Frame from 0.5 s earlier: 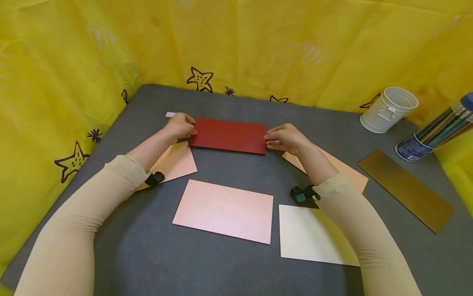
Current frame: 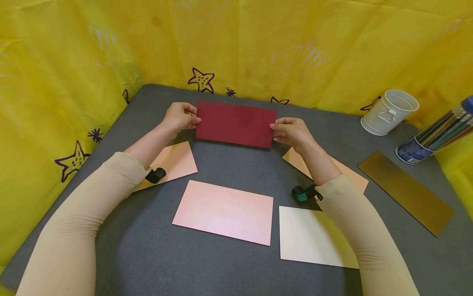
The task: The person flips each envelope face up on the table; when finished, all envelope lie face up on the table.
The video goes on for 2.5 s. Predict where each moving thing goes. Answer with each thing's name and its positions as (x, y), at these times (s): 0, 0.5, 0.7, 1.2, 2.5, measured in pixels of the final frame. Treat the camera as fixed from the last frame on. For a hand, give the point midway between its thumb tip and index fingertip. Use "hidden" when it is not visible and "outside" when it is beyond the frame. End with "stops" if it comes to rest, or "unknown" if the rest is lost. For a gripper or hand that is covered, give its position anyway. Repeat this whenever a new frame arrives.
red envelope: (235, 125) (235, 114) (236, 112) (237, 112) (237, 106)
left hand: (195, 116) (195, 108) (195, 104) (198, 102) (199, 105)
right hand: (269, 125) (271, 119) (272, 115) (271, 115) (267, 114)

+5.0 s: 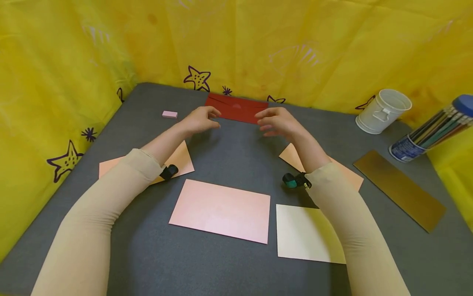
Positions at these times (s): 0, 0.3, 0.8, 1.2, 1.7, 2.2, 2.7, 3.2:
pale pink envelope: (148, 169) (148, 169) (148, 169) (148, 169) (150, 163) (168, 157) (186, 150) (204, 137)
left hand: (217, 120) (212, 131) (183, 149) (174, 152) (177, 148) (193, 138) (205, 131) (195, 126)
right hand: (255, 118) (240, 128) (213, 150) (205, 161) (204, 161) (206, 150) (212, 146) (235, 134)

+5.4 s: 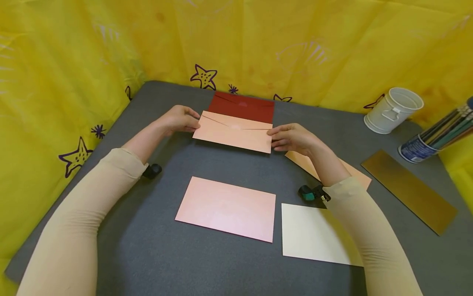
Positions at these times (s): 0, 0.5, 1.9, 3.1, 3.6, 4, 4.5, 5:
left hand: (196, 122) (197, 125) (199, 123) (243, 186) (238, 195) (234, 197) stops
right hand: (269, 135) (269, 134) (269, 135) (267, 171) (267, 192) (267, 200) stops

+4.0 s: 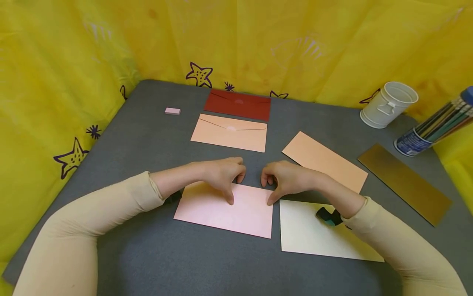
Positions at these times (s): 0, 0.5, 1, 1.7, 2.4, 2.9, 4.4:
pale pink envelope: (225, 206) (225, 206) (226, 205) (239, 174) (260, 141) (259, 132) (257, 130)
left hand: (233, 195) (232, 195) (232, 194) (225, 159) (217, 130) (215, 123) (213, 116)
right hand: (265, 197) (265, 198) (266, 196) (276, 168) (297, 141) (301, 139) (296, 130)

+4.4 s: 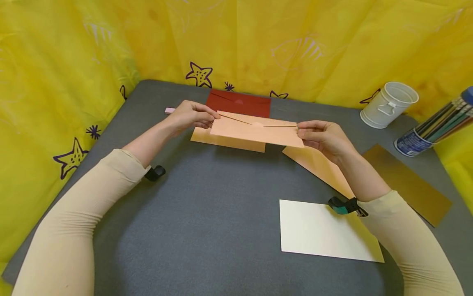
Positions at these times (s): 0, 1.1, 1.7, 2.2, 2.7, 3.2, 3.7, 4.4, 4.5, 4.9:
pale pink envelope: (257, 130) (234, 154) (223, 166) stops
left hand: (214, 116) (198, 135) (189, 146) (189, 148) (189, 148) (189, 147) (194, 136) (238, 124) (248, 127) (276, 141)
right hand: (296, 130) (276, 146) (266, 161) (266, 161) (265, 161) (265, 161) (265, 159) (308, 135) (317, 135) (346, 151)

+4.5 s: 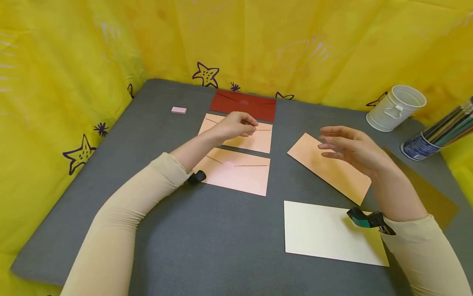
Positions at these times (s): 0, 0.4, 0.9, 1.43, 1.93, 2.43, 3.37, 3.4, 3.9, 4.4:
pale pink envelope: (330, 168) (330, 168) (330, 168) (331, 167) (329, 166) (326, 157) (325, 142) (325, 142) (325, 135) (327, 128)
left hand: (254, 127) (282, 142) (295, 143) (294, 148) (293, 148) (288, 142) (282, 134) (282, 134) (282, 129) (285, 118)
right hand: (324, 136) (353, 153) (382, 175) (384, 186) (378, 183) unknown

